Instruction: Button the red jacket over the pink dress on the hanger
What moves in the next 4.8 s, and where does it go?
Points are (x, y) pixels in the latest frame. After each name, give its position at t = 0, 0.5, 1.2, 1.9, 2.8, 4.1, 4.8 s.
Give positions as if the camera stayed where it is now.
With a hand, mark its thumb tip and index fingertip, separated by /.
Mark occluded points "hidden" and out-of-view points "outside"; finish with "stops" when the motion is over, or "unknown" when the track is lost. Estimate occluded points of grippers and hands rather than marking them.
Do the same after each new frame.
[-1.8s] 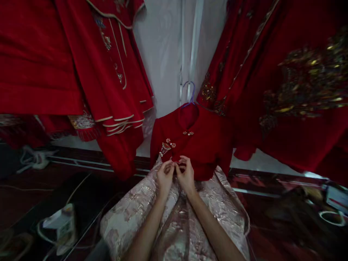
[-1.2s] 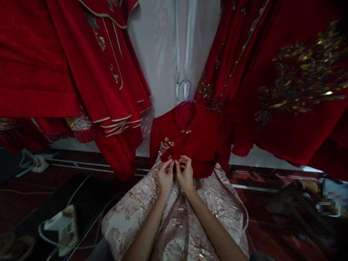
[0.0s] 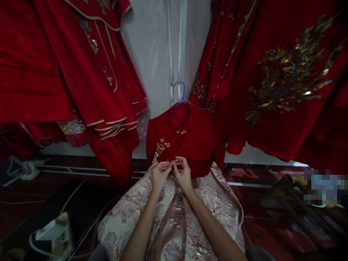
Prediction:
red cropped jacket with flower clasps: (185, 144) (185, 143) (186, 143) (186, 143) (187, 143) (183, 117) (187, 140)
left hand: (171, 165)/(170, 163) (172, 167)/(171, 164) (171, 165)/(170, 163) (165, 145)/(166, 145) (178, 138)/(177, 136) (165, 117)/(162, 122) (145, 124)/(151, 134)
right hand: (175, 163)/(176, 158) (176, 163)/(178, 159) (176, 164)/(176, 161) (183, 164)/(184, 162) (185, 164)/(186, 163) (205, 112)/(209, 116) (218, 109)/(221, 117)

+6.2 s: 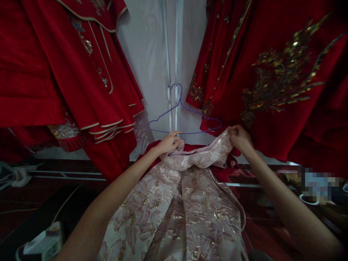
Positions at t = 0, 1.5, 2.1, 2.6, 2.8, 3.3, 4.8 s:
red cropped jacket with flower clasps: (190, 147) (190, 147) (190, 147) (190, 147) (190, 147) (151, 157) (174, 128)
pink floral brocade dress: (179, 202) (178, 198) (175, 198) (176, 198) (173, 197) (172, 196) (177, 201)
left hand: (182, 141)/(182, 144) (143, 125)/(145, 130) (141, 132)/(142, 135) (143, 130)/(144, 132) (151, 122)/(153, 123) (146, 150)/(146, 148) (168, 105)/(167, 107)
right hand: (228, 128)/(228, 130) (210, 112)/(211, 116) (209, 112)/(210, 115) (209, 113)/(211, 116) (208, 114)/(210, 117) (207, 114)/(209, 118) (208, 113)/(212, 116)

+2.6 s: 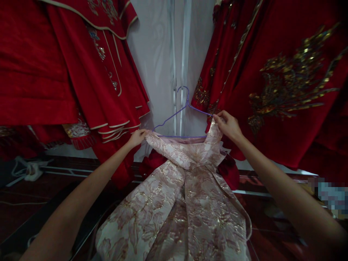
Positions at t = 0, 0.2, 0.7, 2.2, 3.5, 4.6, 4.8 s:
red cropped jacket with flower clasps: (154, 161) (154, 161) (155, 158) (180, 131) (178, 127) (187, 144) (189, 149)
pink floral brocade dress: (181, 199) (180, 198) (180, 198) (182, 201) (179, 214) stops
left hand: (149, 131)/(150, 133) (157, 123)/(158, 125) (151, 151)/(151, 149) (174, 108)/(173, 109) (165, 121)/(165, 124) (169, 132)/(168, 127) (171, 142)/(170, 134)
right hand: (215, 116)/(216, 119) (214, 117)/(215, 120) (212, 117)/(214, 122) (214, 117)/(217, 120) (213, 114)/(215, 112) (179, 138)/(181, 137) (186, 138)/(187, 134)

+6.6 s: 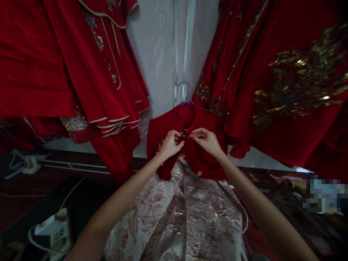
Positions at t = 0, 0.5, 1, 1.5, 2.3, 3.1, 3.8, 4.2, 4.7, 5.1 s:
left hand: (183, 142)/(180, 137) (184, 132)/(179, 127) (174, 138)/(172, 133) (182, 138)/(180, 133) (181, 140)/(183, 138) (185, 138)/(185, 139) (181, 140)/(184, 147) (186, 152)/(185, 153) (173, 152)/(172, 152) (165, 145)/(162, 143)
right hand: (194, 137)/(193, 134) (200, 138)/(200, 136) (197, 136)/(197, 134) (187, 135)/(189, 133) (187, 135)/(187, 133) (187, 136)/(187, 132) (197, 152)/(198, 154) (192, 156)/(194, 147) (177, 156)/(179, 152) (173, 145)/(172, 143)

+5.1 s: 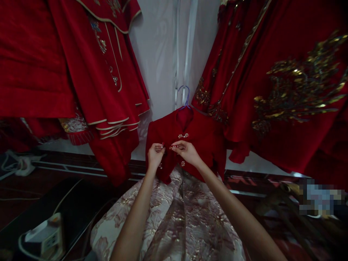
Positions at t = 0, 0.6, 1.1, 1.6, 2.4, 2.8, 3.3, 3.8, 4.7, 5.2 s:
left hand: (165, 148)/(162, 146) (166, 148)/(164, 146) (163, 162)/(158, 154) (170, 173)/(168, 163) (168, 170)/(168, 168) (169, 171)/(169, 168) (167, 171)/(166, 166) (168, 171)/(168, 170) (165, 148)/(167, 147) (177, 144)/(178, 145)
right hand: (173, 149)/(172, 146) (168, 146)/(166, 144) (182, 154)/(179, 152) (182, 169)/(184, 167) (171, 166)/(171, 164) (171, 167)/(170, 165) (179, 167)/(179, 162) (173, 169)/(173, 168) (183, 173)/(182, 171) (188, 173)/(186, 170)

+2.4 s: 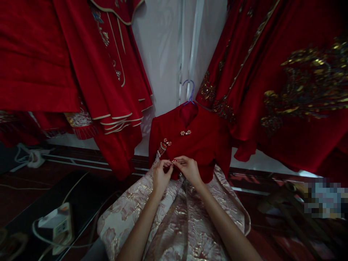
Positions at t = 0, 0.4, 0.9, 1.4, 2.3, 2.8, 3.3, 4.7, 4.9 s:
red cropped jacket with flower clasps: (189, 144) (189, 145) (190, 144) (189, 144) (191, 144) (191, 145) (196, 146) (190, 118) (189, 119)
left hand: (171, 165)/(171, 164) (173, 167)/(172, 164) (170, 167)/(169, 162) (171, 166)/(172, 166) (168, 144)/(171, 143) (181, 141)/(182, 141) (193, 134)/(192, 133) (171, 123)/(169, 123) (164, 124)/(162, 125)
right hand: (174, 162)/(174, 160) (175, 163)/(173, 161) (183, 163)/(183, 159) (177, 165)/(176, 164) (187, 169)/(186, 167) (192, 169)/(190, 167) (211, 176)/(206, 174) (220, 119)/(221, 120) (224, 119)/(223, 122)

